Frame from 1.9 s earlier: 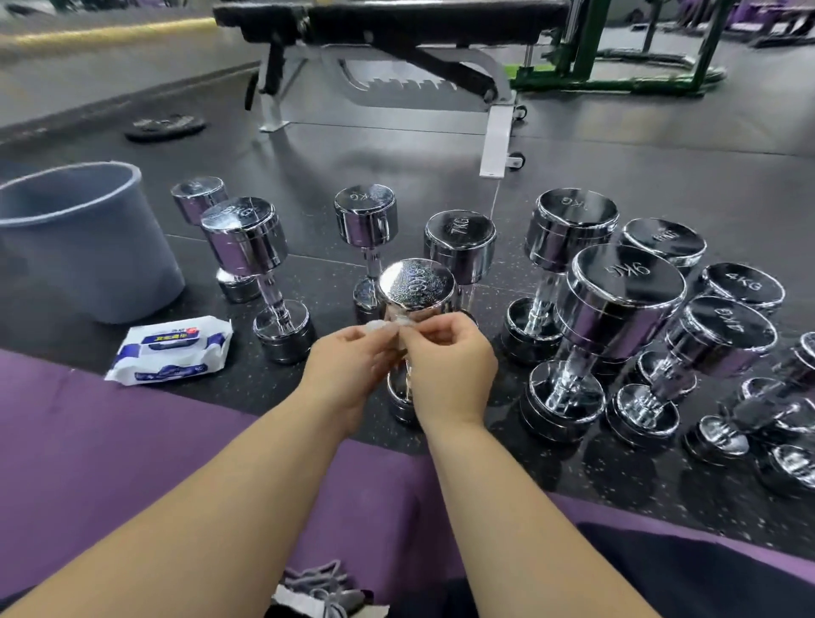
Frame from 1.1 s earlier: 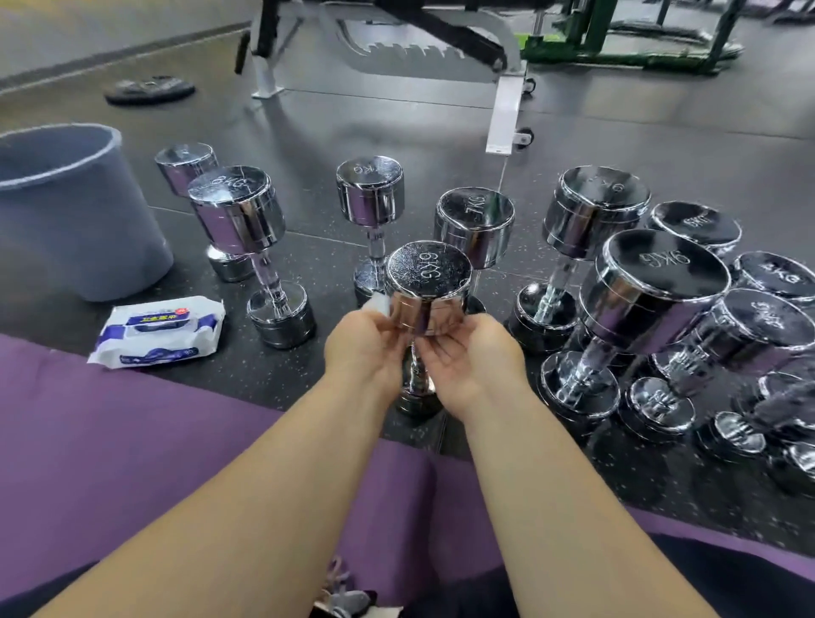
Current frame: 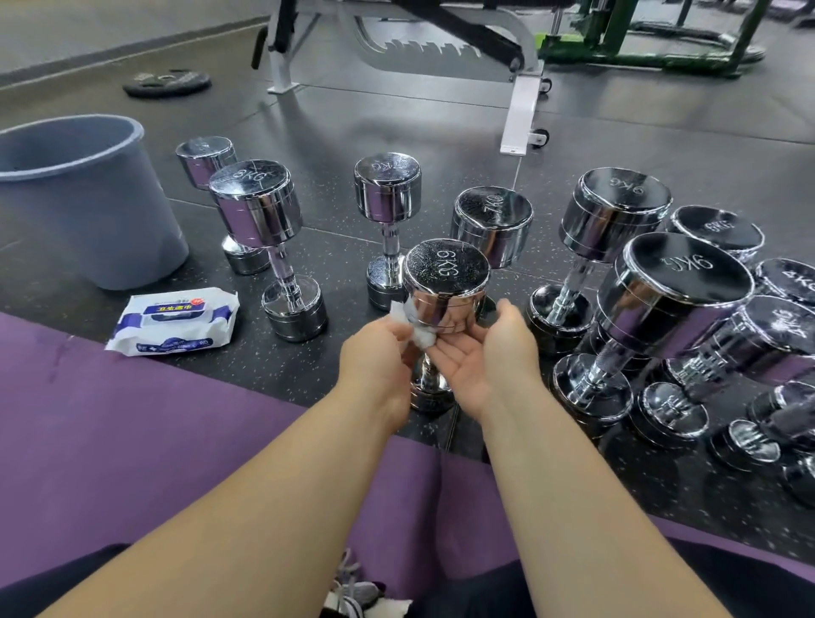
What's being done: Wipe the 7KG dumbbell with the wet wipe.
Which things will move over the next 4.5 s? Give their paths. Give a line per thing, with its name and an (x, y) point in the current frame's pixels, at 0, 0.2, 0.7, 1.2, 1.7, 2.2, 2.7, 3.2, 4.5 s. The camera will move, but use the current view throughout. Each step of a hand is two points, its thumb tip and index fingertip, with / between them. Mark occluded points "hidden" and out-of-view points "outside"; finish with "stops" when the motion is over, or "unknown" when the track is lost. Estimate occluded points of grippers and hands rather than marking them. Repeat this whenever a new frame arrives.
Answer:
chrome 6KG dumbbell: (439, 321) (440, 323) (457, 314) (440, 318) (441, 321) stops
white wet wipe: (413, 325) (403, 323) (420, 263) (406, 308) (441, 336) (384, 299) (427, 335) (443, 343) (444, 358)
left hand: (420, 336)/(424, 318) (422, 337)/(427, 327) (422, 279)/(443, 264) (415, 331)/(415, 307) (415, 340)/(429, 328) (401, 308)/(398, 288) (397, 292)/(416, 303) (409, 299)/(431, 313) (441, 360)/(451, 363)
right hand: (487, 297)/(441, 309) (499, 286)/(455, 304) (501, 263)/(459, 275) (498, 277)/(464, 289) (509, 287)/(470, 301) (508, 277)/(472, 288) (496, 298)/(467, 304) (496, 295)/(463, 304) (442, 346)/(432, 345)

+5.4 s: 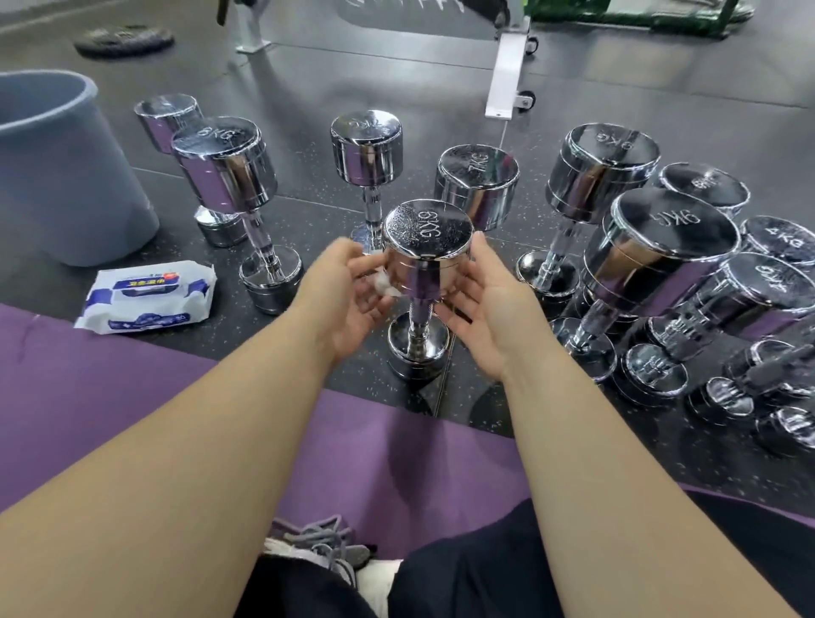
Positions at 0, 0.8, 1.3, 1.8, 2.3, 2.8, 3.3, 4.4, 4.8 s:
chrome 6KG dumbbell: (424, 287) (309, 339) (296, 333) (299, 312) (303, 326) (308, 329) (310, 325) (300, 325) (299, 328)
white wet wipe: (383, 283) (197, 261) (310, 320) (303, 332) (296, 344) (289, 356) (340, 343) (307, 322) (312, 334)
left hand: (370, 253)/(393, 262) (206, 261)/(214, 254) (296, 329)/(302, 331) (337, 307)/(325, 315) (316, 331)/(310, 337) (301, 349)/(292, 342) (338, 332)/(336, 324) (294, 341)/(310, 319) (290, 322)/(288, 323)
right hand: (466, 234)/(438, 256) (301, 345)/(290, 339) (344, 323)/(343, 296) (363, 325)/(392, 260) (373, 349)/(365, 288) (371, 353)/(363, 290) (371, 350)/(366, 290) (373, 341)/(372, 282) (377, 347)/(374, 283)

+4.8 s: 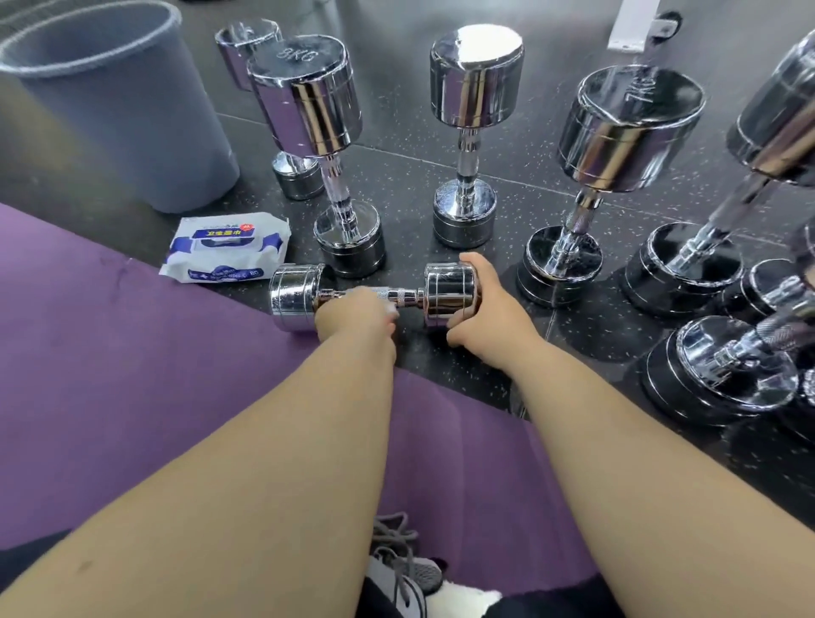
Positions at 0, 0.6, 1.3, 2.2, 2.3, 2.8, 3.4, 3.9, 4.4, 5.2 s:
chrome 6KG dumbbell: (373, 297) (375, 297) (470, 263) (590, 270) (590, 274) (585, 271) (591, 287) (593, 269) (590, 264) (594, 258)
white wet wipe: (386, 305) hidden hidden (575, 107) (698, 148) (557, 125) (639, 139) (569, 146) (584, 144) (606, 141)
left hand: (364, 289)/(361, 290) (437, 254)/(434, 298) (476, 172)/(490, 202) (630, 136)/(664, 101) (731, 189)/(755, 152) (617, 192)/(600, 174) (706, 218)/(669, 199) (619, 159)/(629, 126) (560, 194)/(580, 215) (589, 143)/(625, 153)
right hand: (459, 327)/(462, 251) (470, 284)/(430, 301) (529, 200)/(517, 209) (703, 150)/(605, 192) (725, 155)/(612, 188) (738, 196)/(614, 209) (742, 197)/(612, 199) (724, 189)/(617, 200) (696, 175)/(592, 205) (641, 116)/(609, 102)

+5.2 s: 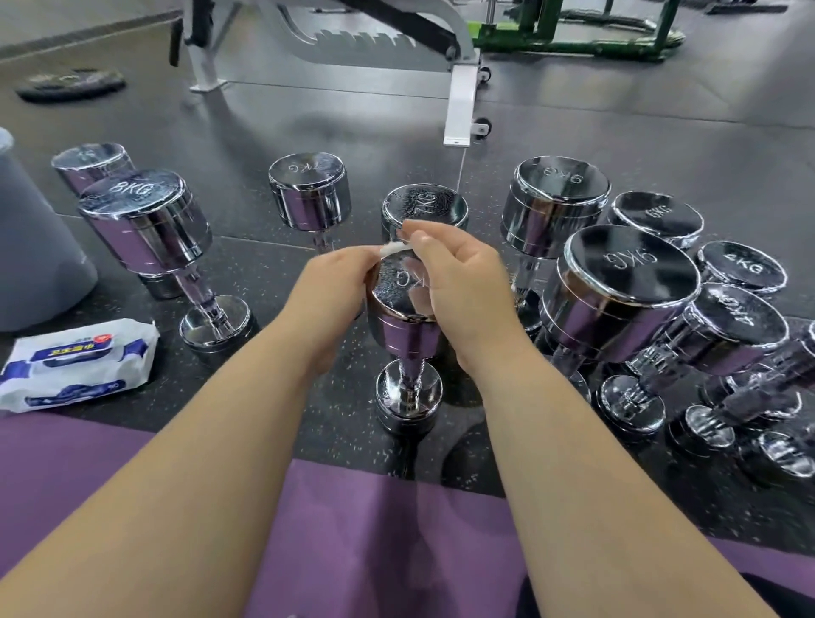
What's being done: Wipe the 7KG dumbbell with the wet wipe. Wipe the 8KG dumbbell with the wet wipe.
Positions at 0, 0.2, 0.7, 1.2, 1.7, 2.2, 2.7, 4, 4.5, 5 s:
chrome 7KG dumbbell: (318, 233) (318, 233) (318, 233) (318, 233) (318, 233) (318, 233) (318, 233) hidden (283, 282) (294, 381)
white wet wipe: (395, 248) (415, 242) (432, 294) (451, 348) (433, 359) (370, 330) (368, 282) hidden (250, 331) hidden
left hand: (387, 249)/(411, 255) (390, 232)/(416, 255) (376, 254)/(402, 273) (361, 274)/(390, 288) (378, 307)/(417, 322) (374, 322)/(375, 326) (360, 283)/(373, 268) unknown
right hand: (408, 233)/(389, 222) (431, 230)/(409, 245) (448, 276)/(435, 274) (447, 329)/(443, 312) (424, 350)/(441, 345) (387, 344)/(390, 351) (446, 343)/(426, 333) unknown

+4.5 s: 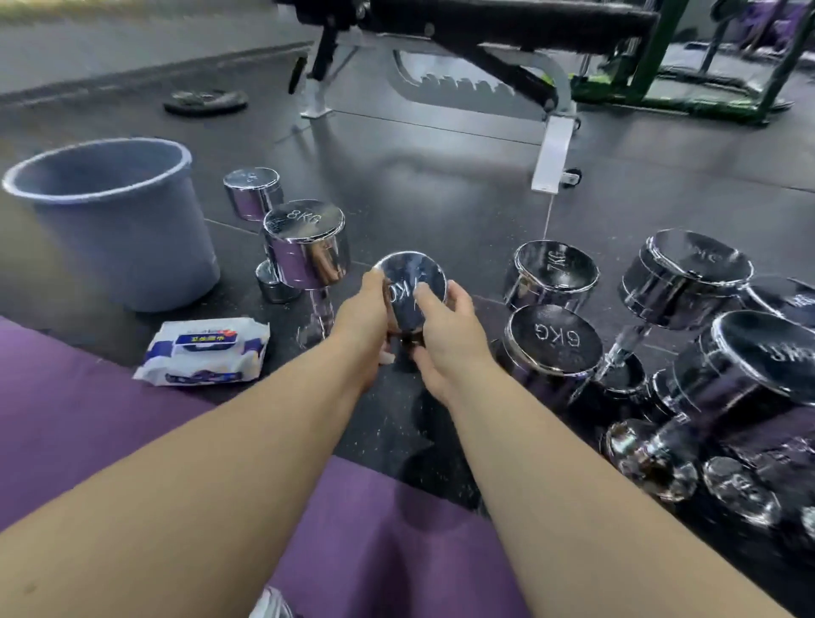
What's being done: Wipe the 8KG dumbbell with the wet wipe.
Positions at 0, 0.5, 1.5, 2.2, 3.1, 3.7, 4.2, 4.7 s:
chrome 7KG dumbbell: (407, 312) (427, 416) (425, 399) (417, 402) (410, 413) (414, 402) (417, 394) (419, 397)
white wet wipe: (386, 356) hidden hidden (364, 313) (400, 321) (439, 353) (472, 380) (460, 412)
left hand: (382, 266)/(395, 300) (385, 349)/(410, 384) (444, 340)/(431, 294) (383, 347)/(374, 335) (387, 357)/(398, 326) unknown

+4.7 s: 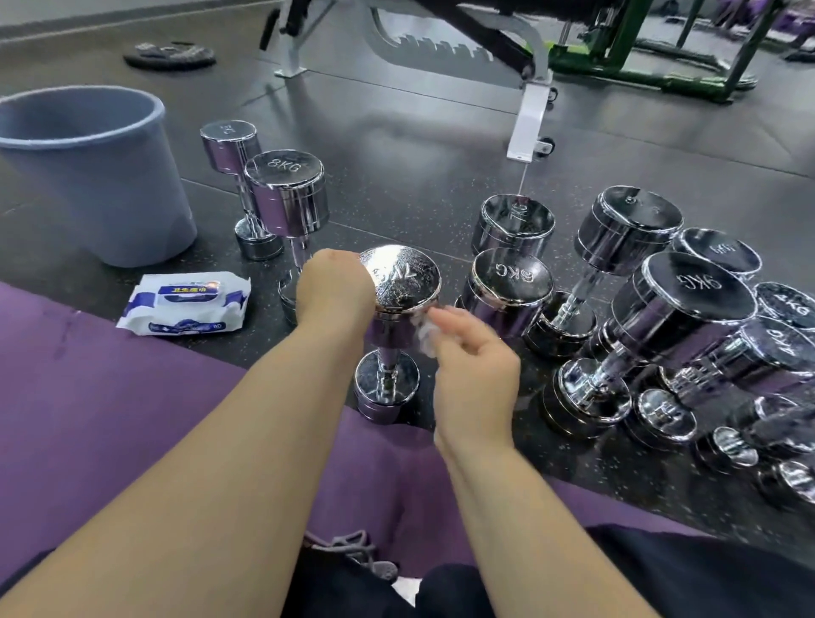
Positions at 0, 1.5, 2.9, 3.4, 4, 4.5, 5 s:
white wet wipe: (428, 335) (355, 278) (387, 346) hidden hidden (380, 355) (420, 346)
left hand: (356, 293)/(353, 267) (348, 270)/(368, 310) (371, 347)/(387, 332) (356, 323)/(372, 310) (370, 270)/(389, 290) (360, 334)/(378, 320) (379, 315)/(375, 289)
right hand: (424, 326)/(422, 306) (434, 300)/(431, 272) (434, 303)/(421, 283) (430, 299)/(416, 288) (437, 292)/(404, 282) (435, 316)/(412, 314) (417, 324)/(415, 305)

